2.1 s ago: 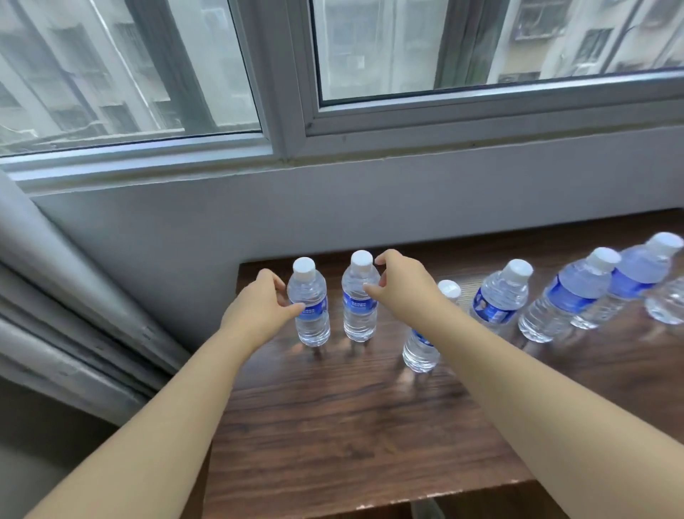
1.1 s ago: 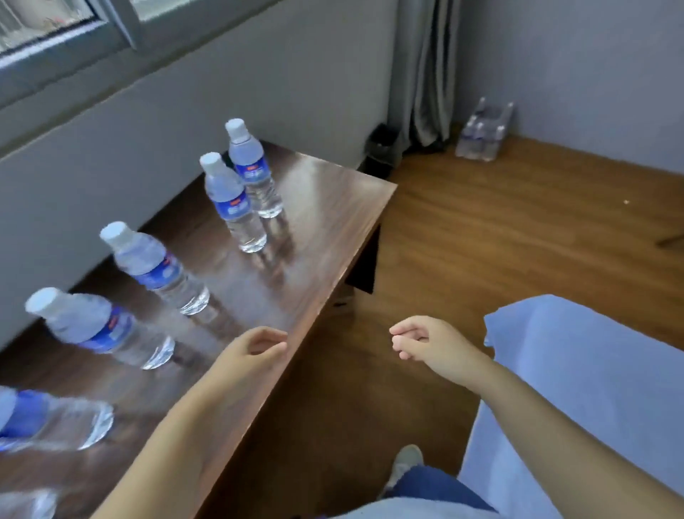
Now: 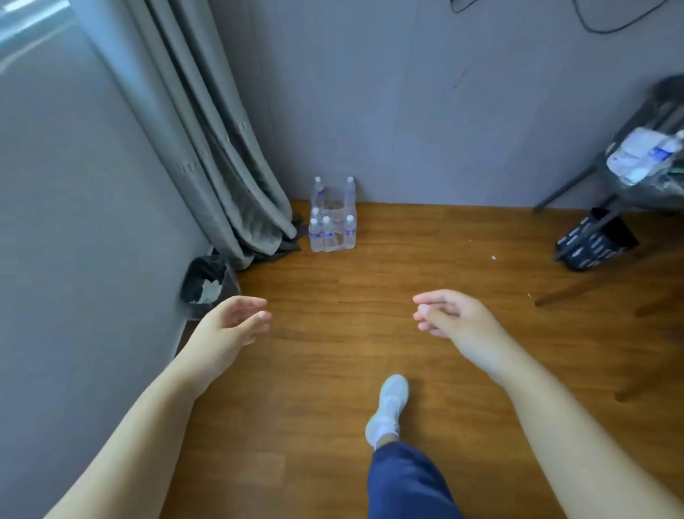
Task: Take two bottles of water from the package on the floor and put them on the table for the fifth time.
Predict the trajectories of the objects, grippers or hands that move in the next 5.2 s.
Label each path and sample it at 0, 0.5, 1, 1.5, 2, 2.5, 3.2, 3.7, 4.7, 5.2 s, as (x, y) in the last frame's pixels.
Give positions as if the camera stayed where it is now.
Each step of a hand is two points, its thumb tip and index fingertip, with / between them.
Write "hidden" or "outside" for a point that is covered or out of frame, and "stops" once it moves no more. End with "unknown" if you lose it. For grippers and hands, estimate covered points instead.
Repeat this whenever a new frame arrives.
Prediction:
water bottle with blue label: (315, 222) (315, 222) (315, 222) (315, 222) (321, 215) (332, 196) (378, 213) (381, 224) stops
water bottle with blue label: (328, 233) (328, 233) (328, 233) (328, 233) (328, 233) (328, 233) hidden hidden hidden (335, 196)
left hand: (264, 310)/(269, 303) (298, 159)/(299, 156) (304, 164)/(303, 163) (317, 220)/(312, 215) (319, 222)/(313, 219) (318, 217)/(313, 212) (333, 213)/(332, 215) (332, 210)/(330, 212) stops
right hand: (423, 310)/(412, 305) (377, 148)/(370, 146) (342, 161)/(339, 158) (324, 212)/(318, 210) (319, 211)/(319, 207) (330, 188)/(332, 184) (374, 201)/(378, 199) (375, 205)/(381, 201) (327, 215)/(324, 213) (336, 191)/(336, 186)

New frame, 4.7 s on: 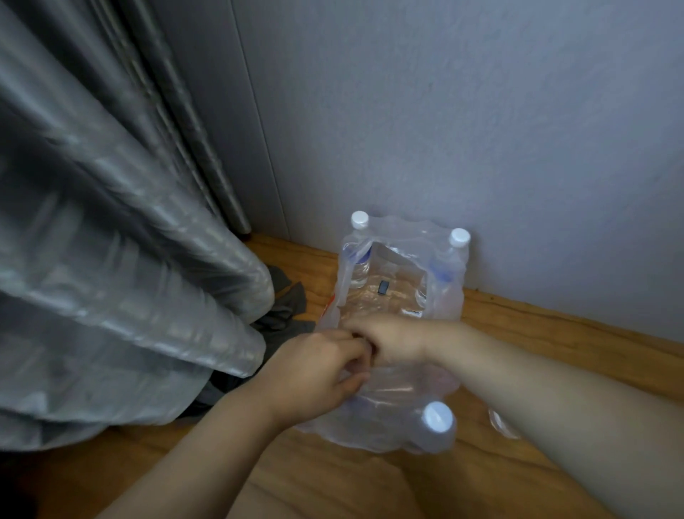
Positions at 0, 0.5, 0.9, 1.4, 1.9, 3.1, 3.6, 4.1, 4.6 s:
water bottle with blue label: (504, 423) (504, 423) (504, 423) (504, 423) (532, 412) hidden hidden hidden hidden
water bottle with blue label: hidden (401, 307) (612, 247) outside outside hidden hidden hidden hidden
left hand: (370, 373)/(366, 369) (381, 368)/(373, 364) (422, 347)/(419, 346) (577, 390)/(579, 351) (599, 395)/(595, 376) unknown
right hand: (351, 365)/(346, 346) (407, 292)/(410, 274) (609, 177)/(623, 172) outside outside unknown

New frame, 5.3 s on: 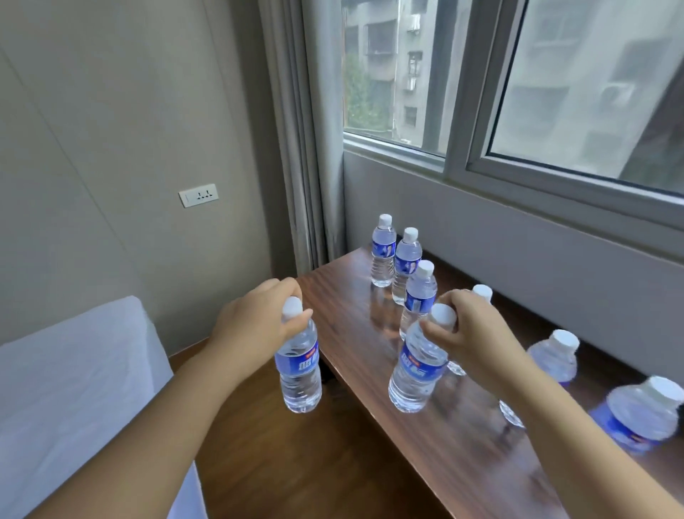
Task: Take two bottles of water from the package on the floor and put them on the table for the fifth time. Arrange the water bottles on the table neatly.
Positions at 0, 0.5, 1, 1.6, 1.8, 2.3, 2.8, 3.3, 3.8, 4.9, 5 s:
water bottle with blue label: (298, 356) (314, 271) (334, 262) stops
water bottle with blue label: (421, 360) (373, 284) (372, 281) stops
left hand: (310, 307)/(293, 308) (320, 235)/(309, 234) (341, 233)/(334, 231) (337, 241)/(329, 234) (328, 243)/(327, 228) (399, 298)/(403, 295) outside/(666, 511) outside outside outside outside
right hand: (424, 317)/(440, 319) (367, 248)/(380, 248) (365, 248)/(376, 248) (367, 247)/(382, 250) (364, 249)/(383, 249) (434, 324)/(433, 323) outside outside outside outside outside

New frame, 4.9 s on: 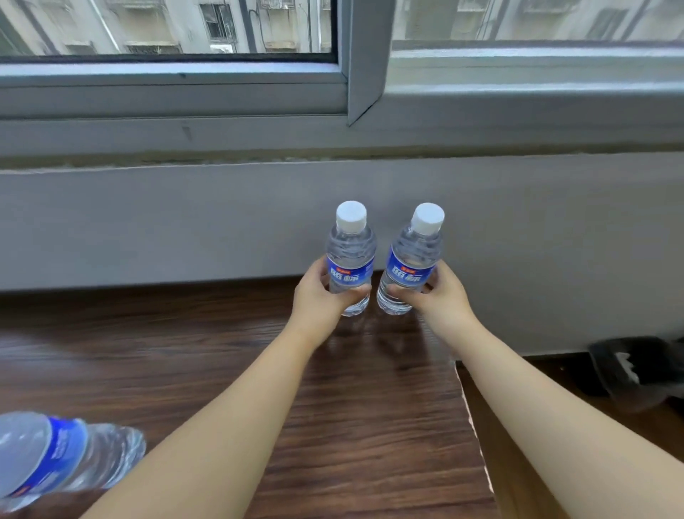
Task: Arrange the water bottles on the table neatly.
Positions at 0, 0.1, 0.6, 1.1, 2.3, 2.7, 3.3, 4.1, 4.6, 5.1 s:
water bottle with blue label: (351, 260) (356, 254) (371, 243) (373, 240) (383, 242) stops
water bottle with blue label: (410, 260) (413, 257) (417, 241) (418, 239) (425, 241) stops
water bottle with blue label: outside outside outside outside outside outside outside (10, 426) (197, 293) (290, 259)
water bottle with blue label: (62, 455) (62, 455) (62, 455) (62, 455) (62, 455) (62, 455) (55, 445) (103, 397) (276, 289) (326, 255)
left hand: (368, 292)/(348, 259) (373, 286)/(356, 255) (393, 268)/(370, 241) (395, 281)/(372, 250) (358, 305)/(335, 279) (240, 445)/(241, 430) outside (38, 455)/(18, 418) (213, 321)/(199, 298) (300, 283)/(284, 261)
right hand: (388, 290)/(404, 258) (392, 285)/(408, 255) (400, 270)/(414, 239) (398, 274)/(423, 243) (416, 302)/(429, 290) (295, 379)/(289, 365) outside/(30, 451) (63, 449)/(74, 408) (247, 319)/(267, 291) (306, 280)/(322, 257)

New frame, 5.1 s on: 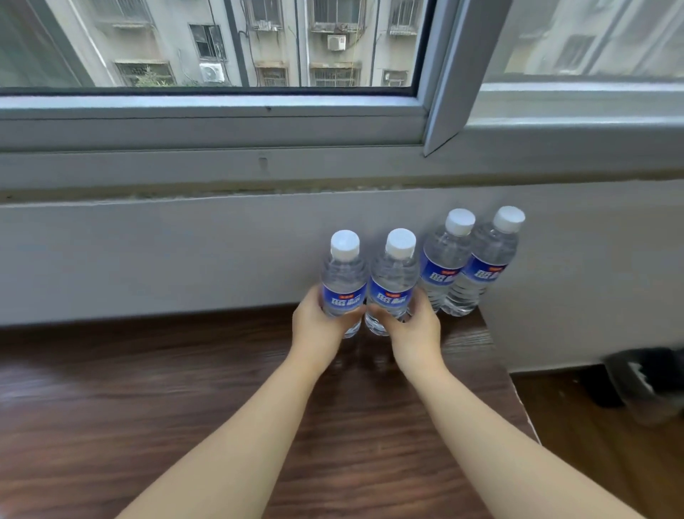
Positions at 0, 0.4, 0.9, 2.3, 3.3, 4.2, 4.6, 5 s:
water bottle with blue label: (344, 285) (349, 279) (347, 278) (361, 276) stops
water bottle with blue label: (392, 282) (393, 279) (394, 279) (401, 272) stops
water bottle with blue label: outside outside outside outside outside outside outside (169, 327)
water bottle with blue label: outside outside outside outside outside outside (123, 385) (272, 316)
left hand: (365, 311)/(346, 288) (373, 305)/(358, 280) (354, 328)/(336, 301) (326, 350)/(303, 319) outside outside (25, 451)/(7, 414) (206, 357)/(190, 327)
right hand: (371, 309)/(391, 285) (370, 306)/(393, 282) (383, 328)/(403, 307) (386, 337)/(395, 327) outside outside (68, 437)/(93, 392) (236, 346)/(257, 319)

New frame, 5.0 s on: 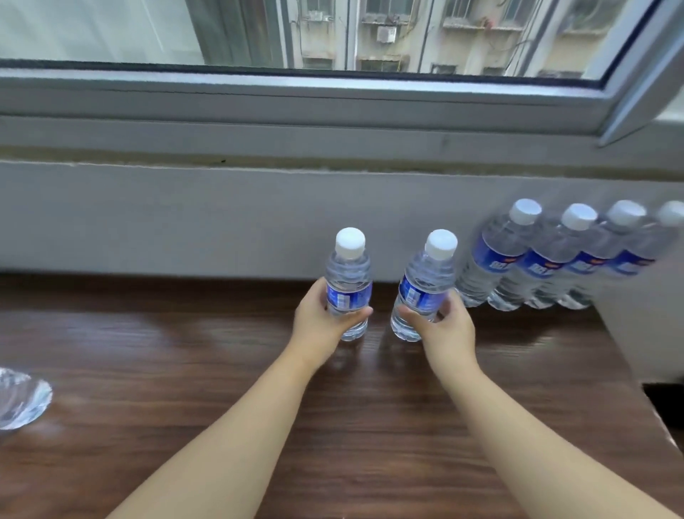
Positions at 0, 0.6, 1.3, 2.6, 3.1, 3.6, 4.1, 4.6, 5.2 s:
water bottle with blue label: (348, 285) (398, 258) (395, 259) (391, 252) stops
water bottle with blue label: (424, 286) (433, 266) (436, 264) (438, 257) (434, 255) (430, 254) stops
left hand: (371, 314)/(354, 287) (418, 286)/(395, 260) (404, 296)/(387, 267) (399, 294)/(372, 272) (402, 295)/(386, 278) (404, 290)/(375, 272) (402, 288)/(373, 267) (402, 293)/(372, 271) (392, 302)/(372, 271)
right hand: (398, 308)/(417, 286) (416, 285)/(439, 260) (420, 292)/(448, 270) (418, 281)/(449, 264) (406, 279)/(441, 264) (408, 283)/(431, 258) (413, 285)/(434, 257) (414, 293)/(439, 267) (416, 289)/(432, 259)

